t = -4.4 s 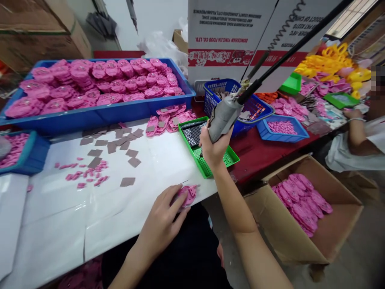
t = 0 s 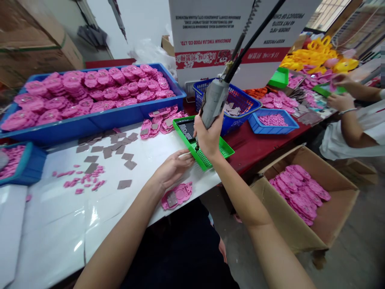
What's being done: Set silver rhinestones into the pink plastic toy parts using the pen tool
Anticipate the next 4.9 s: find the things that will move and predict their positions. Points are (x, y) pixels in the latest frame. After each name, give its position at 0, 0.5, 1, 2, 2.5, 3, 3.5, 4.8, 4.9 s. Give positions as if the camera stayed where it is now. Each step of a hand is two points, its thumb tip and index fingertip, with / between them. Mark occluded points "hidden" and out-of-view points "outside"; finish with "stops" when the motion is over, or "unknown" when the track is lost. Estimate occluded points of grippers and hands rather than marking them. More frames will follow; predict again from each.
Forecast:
grey electric pen tool: hidden hidden (221, 104) (244, 104) (240, 102) (234, 120) (229, 129) (217, 151) (217, 150)
left hand: (193, 163)/(191, 150) (194, 163)/(189, 152) (192, 162)/(191, 155) (176, 170)/(169, 170) (192, 173)/(196, 168) (191, 175)/(195, 175) (183, 181)/(185, 168) (183, 184)/(188, 181) (182, 184)/(188, 182)

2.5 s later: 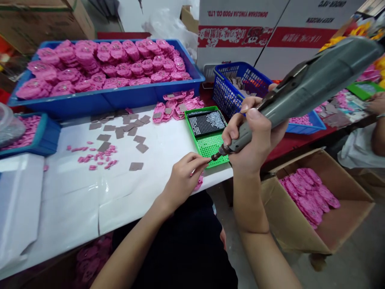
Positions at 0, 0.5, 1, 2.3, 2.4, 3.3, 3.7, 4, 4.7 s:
grey electric pen tool: (304, 90) (296, 112) (284, 123) (248, 147) (249, 146) (257, 137) (259, 139) (254, 143) (235, 134)
left hand: (209, 166)/(213, 161) (207, 168)/(212, 168) (198, 173)/(201, 160) (196, 175)/(201, 173) (195, 175)/(201, 174) (198, 178)/(200, 173) (197, 178)/(200, 173) (201, 181)/(200, 173) (202, 183)/(200, 177)
right hand: (260, 105)/(260, 93) (266, 113)/(269, 97) (234, 124)/(248, 123) (206, 151)/(214, 142) unknown

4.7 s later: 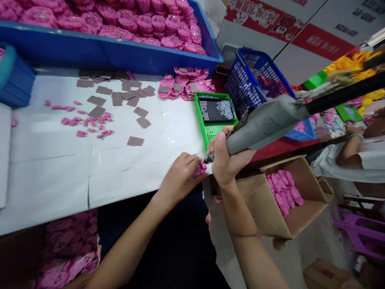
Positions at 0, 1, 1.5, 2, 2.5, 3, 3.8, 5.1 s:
grey electric pen tool: (262, 128) (343, 121) (348, 112) (335, 107) (276, 91) (273, 117) (346, 142) (330, 167)
pink plastic toy part: (198, 169) (186, 170) (118, 231) hidden hidden hidden hidden hidden
pink plastic toy part: (166, 87) (166, 87) (166, 87) (166, 87) (166, 87) (166, 91) (196, 164) (183, 162)
left hand: (206, 171)/(206, 165) (199, 169)/(191, 160) (120, 241)/(121, 229) unknown
right hand: (217, 133)/(226, 125) (296, 125)/(340, 118) (298, 114)/(326, 114) (287, 99)/(282, 103) (249, 90)/(247, 97) (247, 118)/(245, 119) (282, 138)/(272, 136) (307, 167)/(295, 159)

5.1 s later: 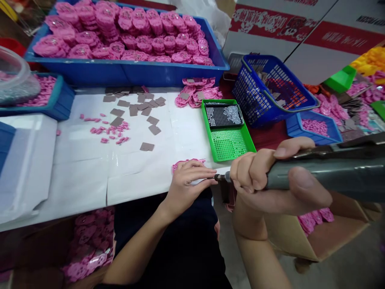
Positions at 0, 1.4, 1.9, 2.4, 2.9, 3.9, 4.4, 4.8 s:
grey electric pen tool: (328, 173) (264, 134) (254, 130) (344, 115) (271, 96) (282, 101) (267, 138) (258, 138)
pink plastic toy part: (186, 167) (196, 168) (195, 167) (195, 168) (197, 169) (194, 175) (195, 174) (195, 172)
left hand: (215, 178)/(217, 176) (201, 172)/(202, 164) (201, 171)/(201, 166) (201, 175)/(204, 166) (199, 178)/(204, 172) (200, 178)/(200, 159) (200, 177)/(200, 159) (199, 176)/(199, 165)
right hand: (304, 173)/(292, 164) (221, 137)/(225, 138) (206, 141)/(217, 140) (279, 111)/(276, 114) (239, 100)/(235, 107) (243, 99)/(238, 108) (215, 144)/(220, 139) unknown

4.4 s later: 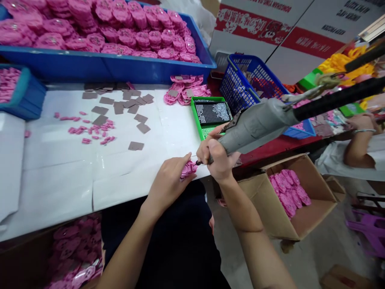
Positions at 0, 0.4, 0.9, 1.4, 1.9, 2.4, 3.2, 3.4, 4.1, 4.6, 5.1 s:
grey electric pen tool: (253, 128) (245, 129) (236, 130) (228, 132) (313, 105) (287, 96) (313, 124) (310, 125) (313, 103) (262, 89) (251, 87)
pink plastic toy part: (187, 169) (187, 168) (186, 170) (186, 170) (154, 214) hidden hidden hidden hidden hidden hidden
pink plastic toy part: (173, 94) (173, 94) (173, 94) (173, 94) (173, 94) (173, 94) (179, 94) (173, 102) (180, 163) (190, 167) (190, 166)
left hand: (192, 172)/(192, 154) (191, 171)/(191, 160) (192, 172)/(192, 157) (192, 171)/(192, 164) (159, 216)/(170, 205) unknown

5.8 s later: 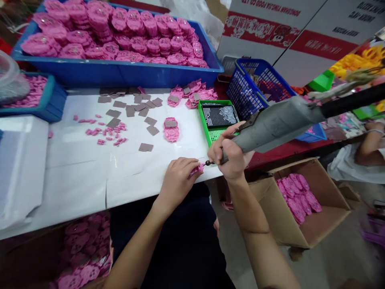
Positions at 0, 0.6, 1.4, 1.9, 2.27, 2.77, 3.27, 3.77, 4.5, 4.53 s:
grey electric pen tool: (271, 128) (257, 126) (300, 91) (263, 91) (263, 92) (274, 137) (240, 136) (247, 124) stops
right hand: (225, 136)/(228, 134) (213, 136)/(219, 134) (256, 99)/(257, 102) (234, 99)/(236, 104) (233, 100)/(235, 106) (224, 142)/(229, 139) (198, 148)/(206, 144) (211, 136)/(216, 133) (206, 141)/(215, 138) (205, 141)/(214, 138)

